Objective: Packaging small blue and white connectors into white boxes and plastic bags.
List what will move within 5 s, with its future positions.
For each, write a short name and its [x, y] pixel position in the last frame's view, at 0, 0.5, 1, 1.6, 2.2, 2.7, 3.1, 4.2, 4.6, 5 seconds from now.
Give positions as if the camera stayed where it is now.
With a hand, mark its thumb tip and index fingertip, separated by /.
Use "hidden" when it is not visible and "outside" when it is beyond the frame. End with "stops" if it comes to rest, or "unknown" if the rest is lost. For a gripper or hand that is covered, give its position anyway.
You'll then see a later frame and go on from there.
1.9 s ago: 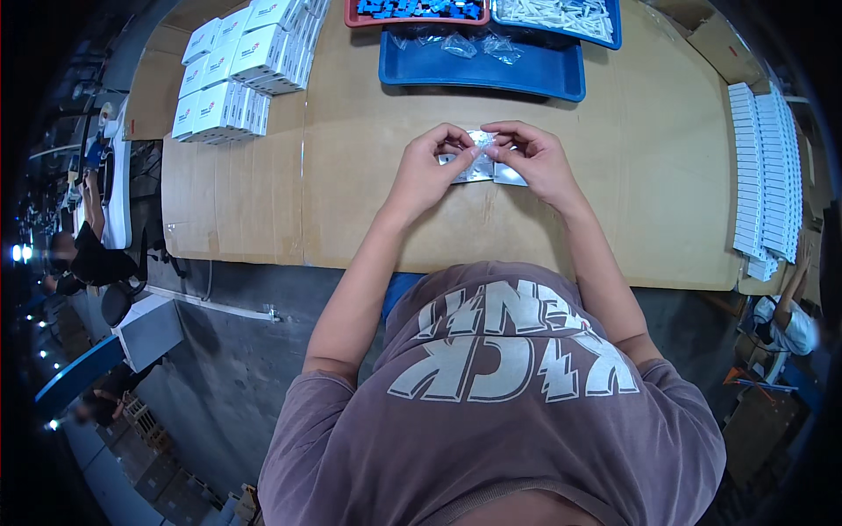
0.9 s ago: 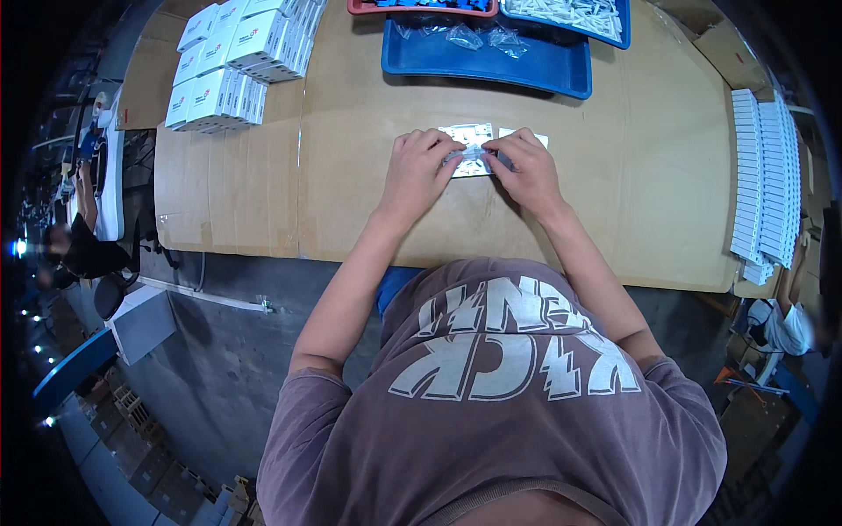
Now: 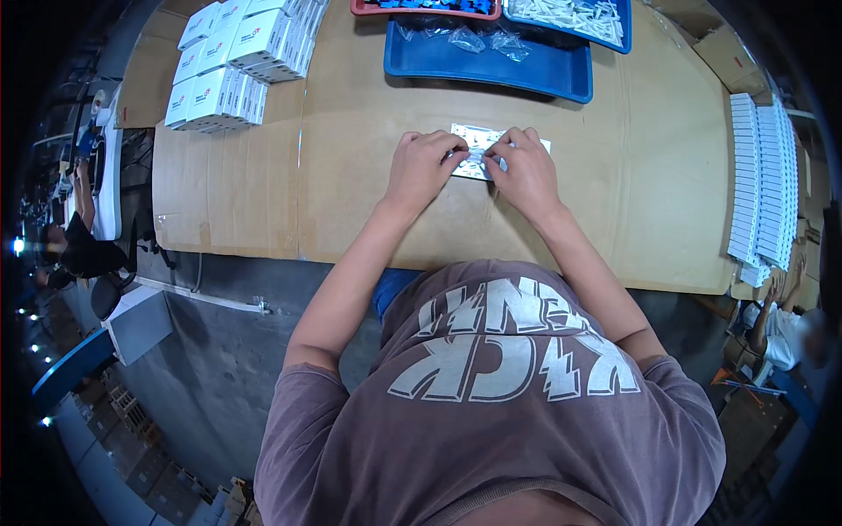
small blue connector: hidden hidden hidden hidden hidden outside outside [462, 141] stops
left hand: [463, 157]/[460, 151] [459, 176]/[458, 162] [463, 174]/[464, 157] [466, 180]/[452, 134] [472, 185]/[452, 134] [472, 183]/[454, 134] [469, 185]/[453, 136] [471, 186]/[449, 127] stops
right hand: [492, 161]/[493, 157] [490, 160]/[487, 155] [493, 172]/[488, 165] [498, 126]/[495, 121] outside outside outside [463, 150]/[460, 129] stops

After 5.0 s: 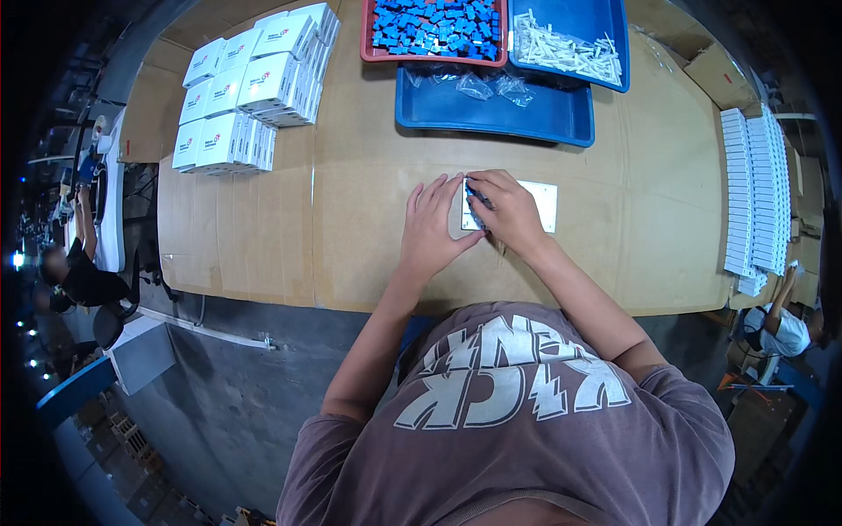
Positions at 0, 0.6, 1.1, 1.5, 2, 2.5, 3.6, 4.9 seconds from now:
white plastic box base: [478, 206] [482, 198] [477, 203] [472, 205] [475, 225] [486, 227] [490, 223] [488, 206]
white box lid with logo: [537, 206] [536, 209] [557, 194] [554, 196] [559, 188] [542, 191] [505, 208] [513, 187]
small blue connector: [471, 192] [477, 173] [474, 177] [475, 182] [499, 241] [509, 242] [515, 236] [511, 216]
left hand: [480, 232]/[460, 178] [477, 239]/[457, 186] [473, 237]/[454, 185] [472, 232]/[442, 178] [433, 197]/[486, 187] [448, 199]/[506, 203] [448, 194]/[499, 193] [455, 178]/[501, 176]
right hand: [474, 200]/[471, 184] [534, 232]/[533, 193] [575, 200]/[570, 201] [546, 210]/[566, 177] [587, 183]/[545, 142] [555, 164]/[513, 146] [495, 202]/[474, 191] [495, 173]/[472, 168]

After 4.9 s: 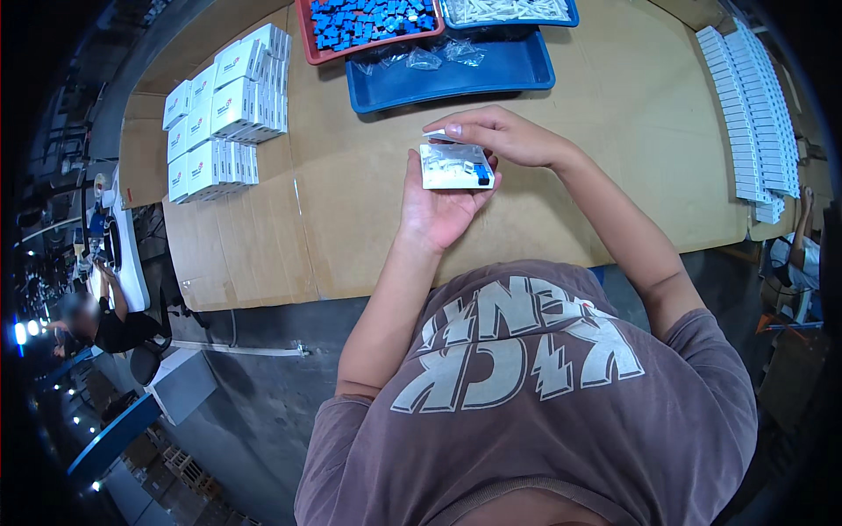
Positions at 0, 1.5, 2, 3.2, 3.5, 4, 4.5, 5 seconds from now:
white plastic box base: [457, 168] [462, 170] [467, 180] [468, 186] [481, 161] [491, 165] [475, 159] [502, 151]
white box lid with logo: [451, 138] [454, 147] [461, 161] [474, 189] [487, 174] [493, 179] [482, 175] [500, 171]
small blue connector: [483, 174] [490, 175] [492, 183] hidden hidden hidden hidden [479, 150]
left hand: [418, 149]/[464, 137] [426, 141]/[462, 132] [431, 145]/[468, 141] [482, 173]/[487, 149] [483, 174]/[474, 140] [492, 184]/[489, 151] [480, 178]/[473, 144] [491, 188]/[459, 139]
right hand: [448, 133]/[430, 135] [447, 144]/[431, 143] [445, 154]/[438, 162] [490, 161]/[474, 117] [496, 165]/[488, 122] [518, 159]/[500, 134] [508, 150]/[496, 129] [503, 173]/[503, 130]

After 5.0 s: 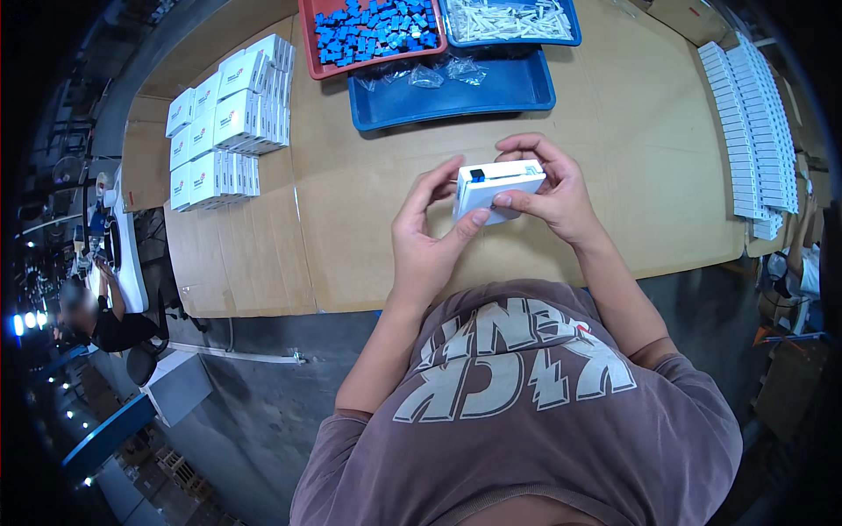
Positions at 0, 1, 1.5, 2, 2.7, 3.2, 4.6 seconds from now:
white plastic box base: [500, 176] [482, 198] [485, 191] [476, 210] [475, 181] [490, 176] [577, 170]
white box lid with logo: [497, 196] [483, 212] [486, 205] [480, 220] [479, 195] [486, 191] [577, 170]
small blue connector: [478, 175] [452, 209] [455, 201] hidden hidden hidden hidden
left hand: [487, 213]/[458, 163] [474, 225]/[461, 189] [477, 222]/[462, 180] [490, 227]/[477, 190] [479, 199]/[456, 164] [483, 207]/[472, 174] outside
right hand: [500, 198]/[501, 154] [499, 226]/[495, 186] [501, 215]/[496, 179] [501, 222]/[486, 169] [494, 202]/[494, 175] [504, 202]/[502, 171] [574, 172]/[573, 143]

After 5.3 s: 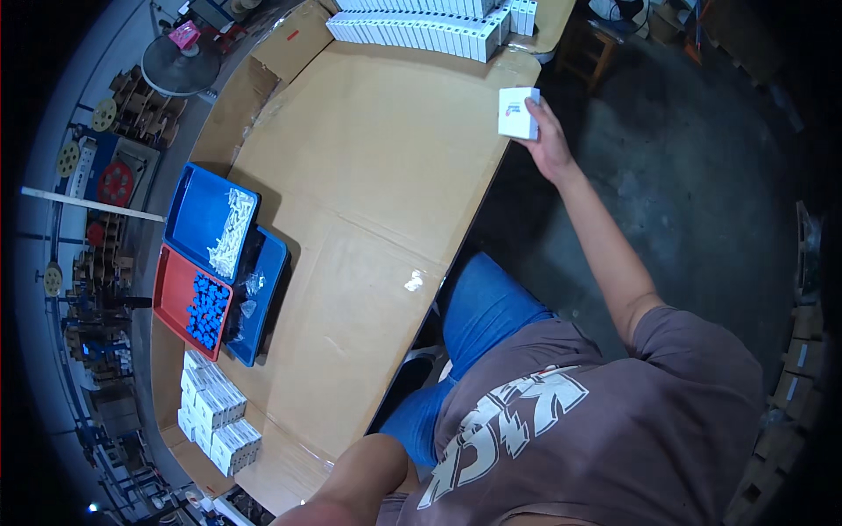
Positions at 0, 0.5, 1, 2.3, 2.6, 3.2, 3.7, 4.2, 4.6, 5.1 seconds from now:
white plastic box base: [521, 113] [573, 58] [569, 16] hidden hidden hidden hidden hidden hidden hidden
white box lid with logo: [517, 113] [571, 56] [568, 15] hidden hidden hidden hidden hidden hidden hidden
right hand: [529, 101]/[517, 92] [576, 48]/[584, 41] [582, 3]/[579, 4] outside outside [569, 199]/[567, 190] [492, 128]/[484, 113] [271, 222]/[259, 221] [189, 326]/[183, 325] [179, 376]/[181, 364]

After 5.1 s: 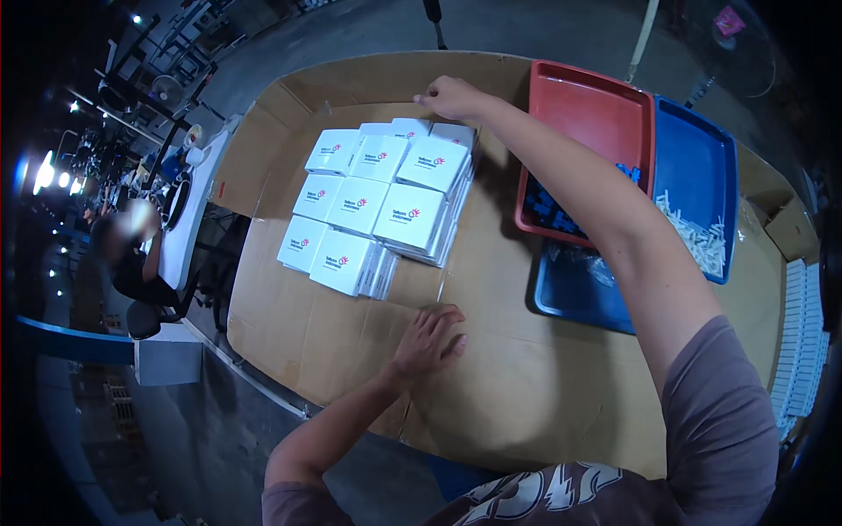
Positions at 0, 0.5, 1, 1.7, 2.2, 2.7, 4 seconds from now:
closed white box with logo: [410, 129] [410, 124] [477, 76] [633, 415] [588, 481] [575, 521] [591, 500]
left hand: [462, 338]/[459, 319] [465, 338]/[462, 317] [466, 332]/[459, 315] [461, 320]/[452, 310] [585, 443]/[601, 438] [567, 481]/[587, 463] [582, 475]/[594, 459]
right hand: [415, 106]/[429, 101] [413, 127]/[429, 117] [473, 77]/[482, 54] [642, 365]/[641, 340] [593, 451]/[595, 427] [562, 510]/[590, 474] [576, 516]/[604, 468]

